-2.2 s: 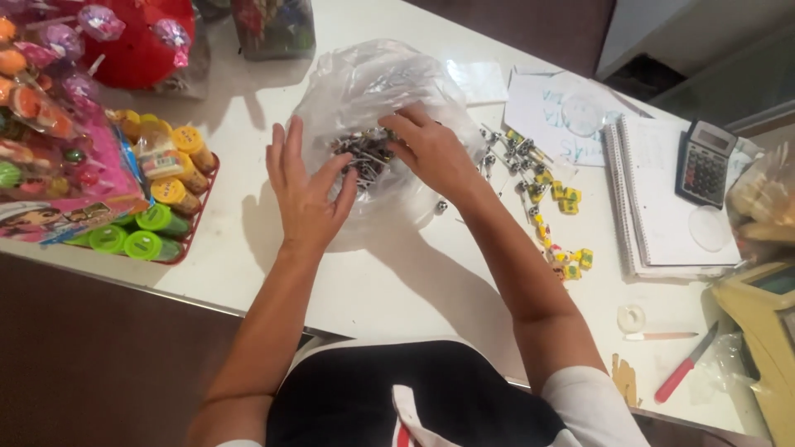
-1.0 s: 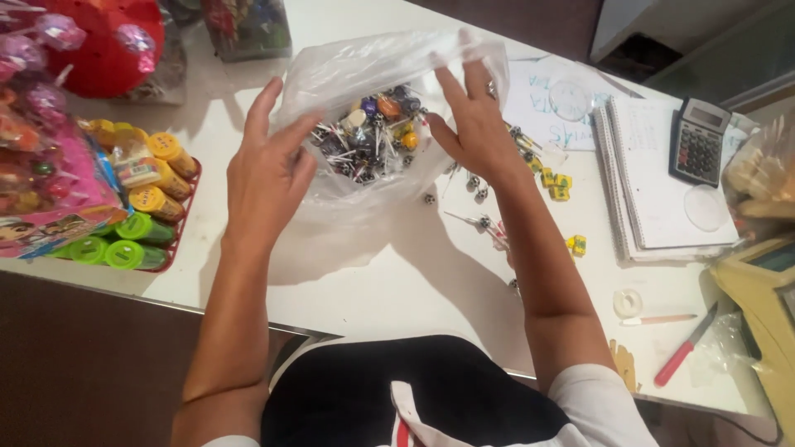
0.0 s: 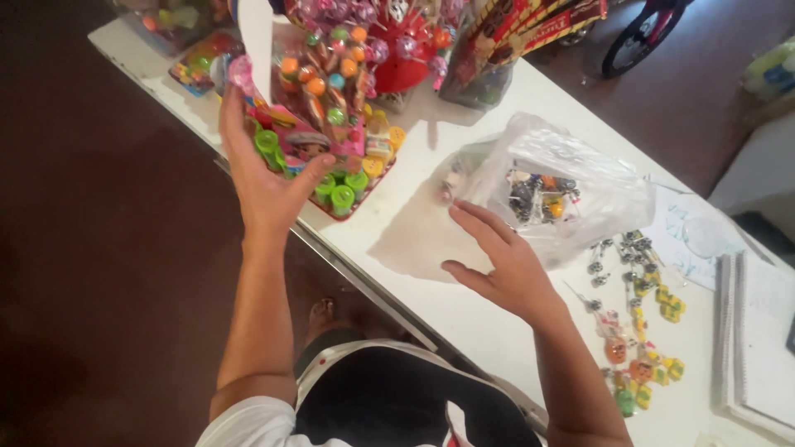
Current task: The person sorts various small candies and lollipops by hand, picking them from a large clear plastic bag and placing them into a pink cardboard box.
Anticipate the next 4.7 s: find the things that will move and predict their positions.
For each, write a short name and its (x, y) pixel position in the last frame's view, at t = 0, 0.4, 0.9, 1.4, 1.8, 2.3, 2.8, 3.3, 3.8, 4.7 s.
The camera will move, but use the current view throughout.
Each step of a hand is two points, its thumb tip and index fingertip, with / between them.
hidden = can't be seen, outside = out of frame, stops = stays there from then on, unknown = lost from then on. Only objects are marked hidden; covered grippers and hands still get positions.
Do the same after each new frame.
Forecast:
clear plastic bag of lollipops: (547, 192) (547, 192) (547, 192) (547, 192) (547, 192) (547, 192) (547, 192) (547, 192) (547, 192) (559, 204)
pink cardboard candy box: (308, 99) (320, 101) (323, 111) (273, 152) (353, 245) (508, 304) (472, 268) (481, 259) (488, 253) (488, 253)
orange lollipop: hidden hidden hidden (309, 44) (309, 44) (309, 44) (309, 44) (542, 208) hidden hidden
left hand: (335, 155)/(232, 86) (302, 153)/(243, 11) (296, 155)/(246, 9) (229, 48)/(238, 75) (364, 219)/(370, 158) (473, 349)/(519, 244) (438, 316)/(467, 213) (445, 308)/(475, 209) (413, 261)/(458, 197) (510, 207)/(534, 166)
right hand: (447, 264)/(451, 210) (354, 186)/(384, 114) (323, 155)/(351, 96) (302, 172)/(321, 123) (396, 288)/(426, 248) (500, 354)/(544, 334) (494, 299)/(506, 282) (561, 214)/(563, 198) (547, 216)/(558, 193) (528, 247)/(520, 230)

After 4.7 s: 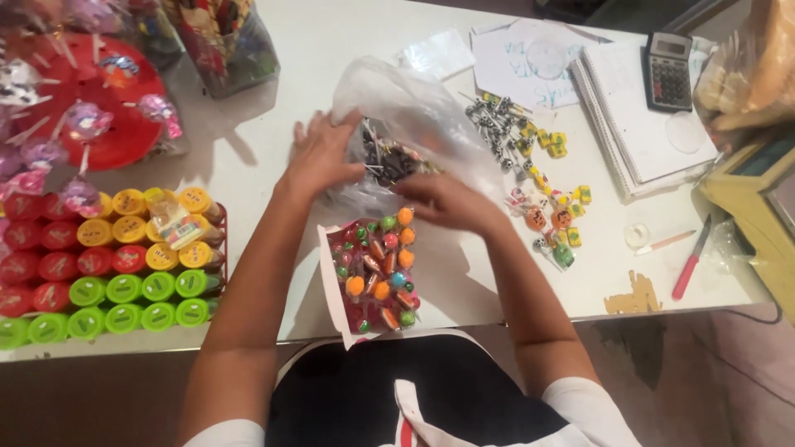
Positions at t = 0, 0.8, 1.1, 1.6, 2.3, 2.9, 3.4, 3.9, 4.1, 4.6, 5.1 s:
pink cardboard candy box: (370, 276) (370, 276) (368, 282) (378, 289) (391, 281) (371, 290) (372, 287) (372, 286) (373, 284) (365, 279) (366, 281)
bunch of orange lollipops: (406, 236) (406, 236) (406, 236) (406, 236) (435, 224) (462, 227) (414, 125) (401, 125) stops
left hand: (368, 172)/(360, 114) (289, 203)/(323, 171) (344, 363)/(316, 230) (378, 365)/(333, 244) (371, 365)/(345, 251) (387, 371)/(383, 257) (392, 362)/(381, 257) (393, 342)/(372, 249) (387, 350)/(341, 231) (379, 347)/(333, 230) unknown
right hand: (408, 207)/(391, 194) (414, 264)/(396, 205) (404, 273)/(394, 194) (401, 272)/(394, 217) (442, 207)/(424, 204) (458, 217)/(428, 206) (402, 136)/(407, 123) (413, 137)/(430, 98) (418, 156)/(415, 130) (388, 273)/(369, 200) (391, 254)/(372, 227)

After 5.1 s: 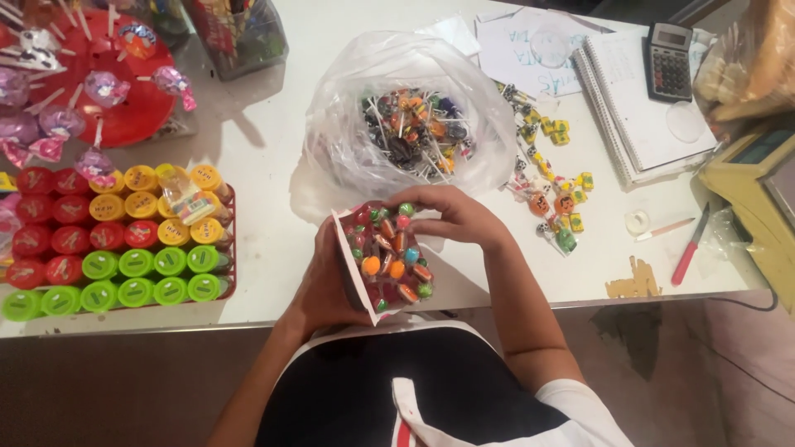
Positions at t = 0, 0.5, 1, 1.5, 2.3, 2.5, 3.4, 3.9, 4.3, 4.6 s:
bunch of red and green lollipops: (404, 215) (451, 146) (438, 107) (420, 107) (420, 107) (420, 107) (420, 107) hidden hidden hidden
hot dog lollipop: hidden (404, 238) (404, 238) (404, 238) (404, 238) (404, 238) (406, 244) (442, 148) hidden hidden
right hand: (405, 230)/(386, 204) (452, 156)/(450, 138) (432, 122)/(446, 103) (422, 156)/(424, 150) (430, 157)/(430, 138) (417, 175)/(420, 168) (410, 250)/(397, 239) (438, 161)/(438, 143) (417, 188)/(414, 174) (410, 259)/(399, 243)

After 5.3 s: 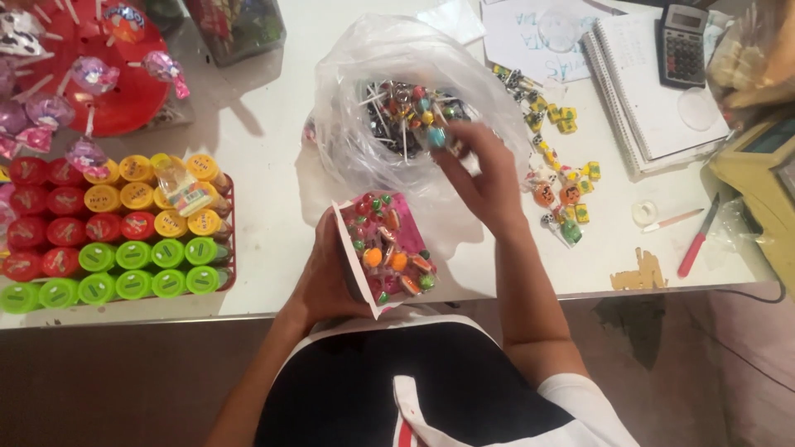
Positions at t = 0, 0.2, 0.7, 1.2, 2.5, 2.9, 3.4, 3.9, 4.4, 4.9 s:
blue-topped lollipop: (436, 137) (389, 103) (368, 100) stops
bunch of hot dog lollipops: (388, 227) (388, 227) (388, 227) (390, 229) (444, 112) (407, 133) stops
handful of orange, green and hot dog lollipops: hidden hidden hidden hidden (404, 268) (404, 268) (404, 268) (404, 263) (393, 265) (412, 249)
left hand: (390, 320)/(342, 195) (391, 316)/(341, 190) (394, 318)/(341, 194) (392, 318)/(339, 194) (392, 319)/(344, 195) (392, 321)/(344, 196) (394, 319)/(342, 196) (396, 321)/(340, 194) (390, 318)/(336, 199) (405, 293)/(338, 197)
right hand: (431, 155)/(439, 132) (422, 130)/(425, 99) (394, 240)/(379, 191) (387, 246)/(373, 225) (437, 124)/(442, 97) (421, 156)/(421, 123) (416, 299)/(396, 242) (410, 281)/(388, 243) (391, 303)/(370, 241) (397, 281)/(393, 243)

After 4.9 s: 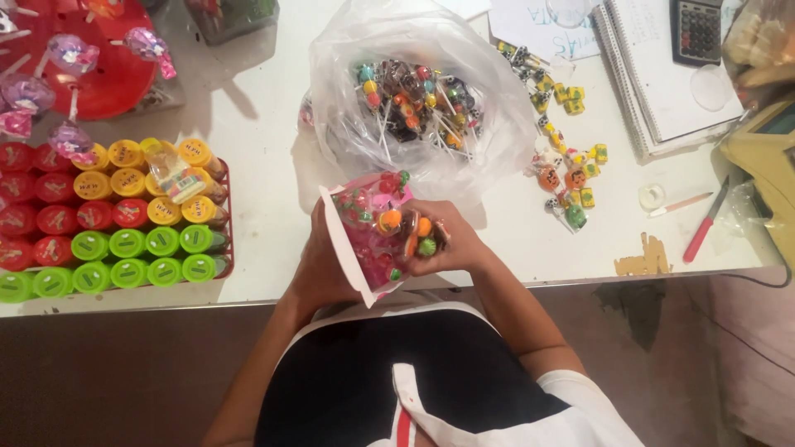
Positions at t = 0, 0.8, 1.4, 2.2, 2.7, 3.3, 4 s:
pink cardboard candy box: (370, 236) (370, 233) (379, 229) (376, 225) (373, 220) (378, 219) (380, 220)
handful of orange, green and hot dog lollipops: (414, 232) (431, 217) (428, 218) (430, 217) (446, 212) (479, 106) (441, 62)
left hand: (407, 277)/(337, 178) (400, 278)/(336, 175) (395, 317)/(380, 230) (400, 278)/(396, 285) (408, 276)/(408, 280) stops
right hand: (398, 264)/(394, 226) (412, 231)/(406, 202) (411, 243)/(406, 210) (414, 239)/(409, 209) (415, 236)/(412, 208) (455, 115)/(461, 111) (437, 69)/(449, 55)

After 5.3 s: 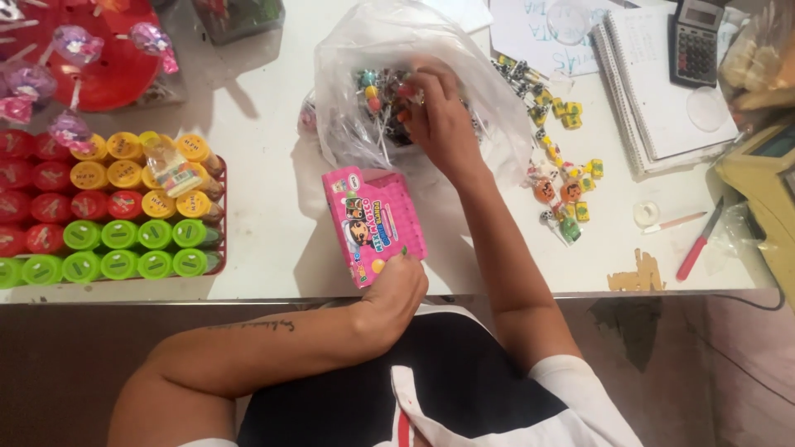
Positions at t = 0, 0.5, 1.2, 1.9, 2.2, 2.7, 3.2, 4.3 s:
pink cardboard candy box: (373, 226) (372, 226) (353, 201) stops
bunch of red strawberry lollipops: hidden hidden (383, 192) (427, 127) (465, 99) (444, 106) stops
left hand: (395, 280)/(404, 291) (400, 288)/(402, 297) (356, 261)/(361, 259) (339, 243)/(349, 248) (339, 244)/(349, 249) (344, 241)/(352, 248) (341, 244)/(352, 250) (345, 249)/(352, 251)
right hand: (416, 105)/(410, 82) (383, 215)/(367, 164) (354, 208)/(356, 175) (427, 150)/(430, 144) (472, 114)/(487, 94) (367, 228)/(359, 205) (394, 214)/(392, 188) (342, 235)/(344, 223)

